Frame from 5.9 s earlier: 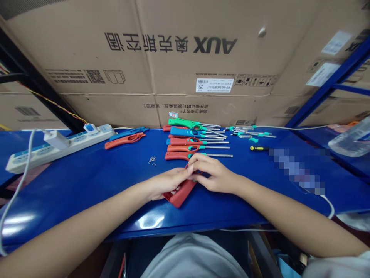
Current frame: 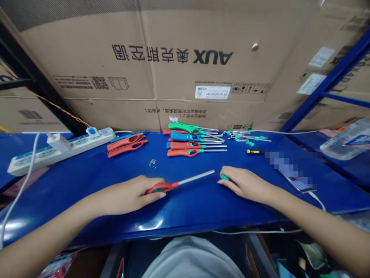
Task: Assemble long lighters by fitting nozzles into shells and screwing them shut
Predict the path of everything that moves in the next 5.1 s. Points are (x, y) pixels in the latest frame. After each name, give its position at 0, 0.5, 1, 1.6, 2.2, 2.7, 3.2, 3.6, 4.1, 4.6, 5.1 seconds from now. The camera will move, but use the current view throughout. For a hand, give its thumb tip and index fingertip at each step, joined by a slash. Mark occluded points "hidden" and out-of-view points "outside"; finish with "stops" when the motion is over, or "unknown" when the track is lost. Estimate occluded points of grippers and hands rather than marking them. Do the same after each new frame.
red long lighter: (157, 188) (162, 188) (168, 187) (181, 190) (184, 189) stops
orange long lighter: (185, 153) (185, 153) (185, 153) (185, 153) (186, 158) (188, 171) stops
red long lighter: (186, 145) (186, 145) (186, 145) (186, 145) (186, 145) (186, 145) (186, 145) (191, 157) (197, 164) (173, 163) (178, 163)
right hand: (219, 184)/(223, 184) (217, 178)/(213, 176) (215, 184)/(214, 183) (208, 196)/(205, 192) (198, 159)/(199, 157) (201, 171)/(203, 170) (212, 155)/(208, 157) (201, 157)/(201, 156) (204, 164)/(203, 165) (224, 159)/(220, 157) (215, 162)/(211, 160)

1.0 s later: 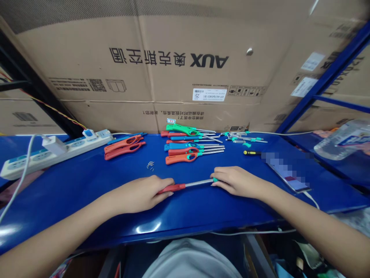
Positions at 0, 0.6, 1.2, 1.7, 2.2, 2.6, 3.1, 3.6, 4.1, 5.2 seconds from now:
red long lighter: (165, 188) (178, 191) (182, 190) stops
orange long lighter: (183, 158) (183, 158) (184, 159) (186, 173) stops
red long lighter: (184, 152) (184, 152) (184, 152) (184, 152) (184, 152) (189, 159) (195, 166) (170, 165) (175, 165) (190, 163)
right hand: (213, 185)/(212, 184) (205, 197)/(203, 193) (196, 161)/(197, 158) (199, 172)/(200, 171) (209, 156)/(206, 158) (199, 158)/(199, 157) (202, 166)/(200, 166) (221, 160)/(218, 158) (212, 163)/(208, 161) (220, 169)/(220, 169)

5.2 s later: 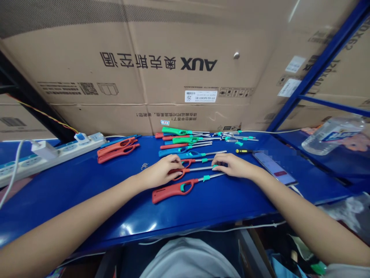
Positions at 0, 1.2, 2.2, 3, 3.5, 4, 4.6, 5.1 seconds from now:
orange long lighter: (176, 175) (173, 171) (168, 171) (165, 177) stops
red long lighter: (182, 163) hidden hidden (172, 166) stops
blue long lighter: (186, 156) (186, 156) (186, 156) (186, 156) (177, 156) (178, 167) (159, 180) (155, 185)
left hand: (182, 173)/(186, 173) (176, 168)/(185, 163) (177, 168)/(185, 164) (181, 171)/(188, 169) (176, 161)/(180, 150) (187, 172)/(190, 168) (172, 190)/(172, 193) (163, 192)/(169, 190)
right hand: (213, 168)/(213, 168) (214, 161)/(213, 157) (214, 160)/(215, 156) (204, 161)/(204, 161) (201, 154)/(200, 151) (190, 167)/(192, 164) (200, 176)/(203, 177) (209, 173)/(206, 171)

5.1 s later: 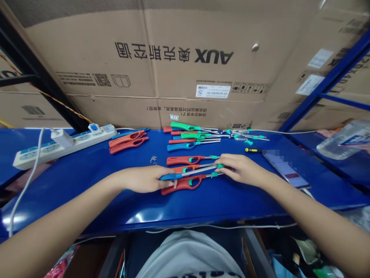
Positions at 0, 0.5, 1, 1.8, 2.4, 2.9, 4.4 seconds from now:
blue long lighter: (168, 178) (169, 174) (183, 171) (181, 152) (181, 152) (181, 152) hidden
blue long lighter: (182, 147) (182, 147) (182, 147) (185, 144) (190, 161) (159, 164) (180, 154)
right hand: (218, 170)/(215, 168) (218, 168)/(216, 168) (204, 172)/(202, 171) (198, 143)/(197, 140) (197, 164)/(200, 162) (223, 158)/(220, 157) (198, 143)/(198, 141)

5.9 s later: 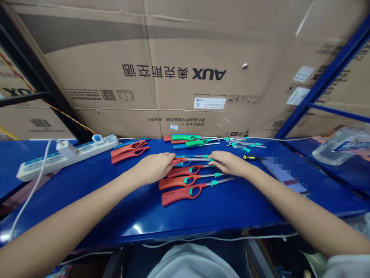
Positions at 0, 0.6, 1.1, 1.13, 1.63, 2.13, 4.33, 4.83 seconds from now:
red long lighter: (175, 161) (187, 147) stops
green long lighter: (195, 143) (197, 142) (193, 152) (194, 154) (188, 204) (177, 186) (181, 155) (181, 155)
green long lighter: (186, 137) (186, 137) (186, 137) (186, 137) (186, 137) (186, 137) (173, 195) (179, 180)
left hand: (172, 164)/(171, 166) (188, 154)/(186, 152) (191, 156)/(191, 153) (192, 158)/(191, 157) (190, 205)/(191, 207) (184, 192)/(179, 184) (179, 206)/(177, 211) (182, 186)/(178, 187)
right hand: (209, 165)/(206, 163) (209, 141)/(207, 139) (199, 154)/(198, 152) (199, 157)/(198, 155) (198, 203)/(202, 198) (207, 186)/(203, 184) (207, 201)/(213, 201) (204, 183)/(207, 183)

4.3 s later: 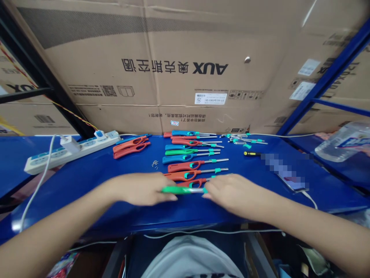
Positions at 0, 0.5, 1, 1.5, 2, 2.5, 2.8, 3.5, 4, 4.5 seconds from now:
green long lighter: (172, 190) (179, 176) (186, 156) stops
blue long lighter: (179, 147) (179, 147) (186, 141) (190, 137) (193, 158) (173, 162) (180, 160) (169, 150) stops
red long lighter: (185, 137) (185, 137) (185, 137) (185, 137) (185, 137) (185, 137) (185, 137) (185, 138) (188, 158) (187, 178)
left hand: (179, 201)/(177, 206) (182, 181)/(178, 182) (188, 154)/(190, 148) (187, 147)/(189, 137) (193, 165)/(192, 161) (171, 170)/(165, 168) (178, 165)/(173, 163) (184, 144)/(182, 140) (190, 164)/(184, 163) (190, 185)/(179, 184)
right hand: (206, 197)/(213, 196) (204, 179)/(207, 179) (199, 146)/(199, 144) (200, 142)/(204, 142) (200, 162)/(202, 161) (210, 168)/(212, 169) (203, 162)/(202, 163) (197, 140)/(197, 140) (192, 162)/(196, 161) (195, 182)/(201, 181)

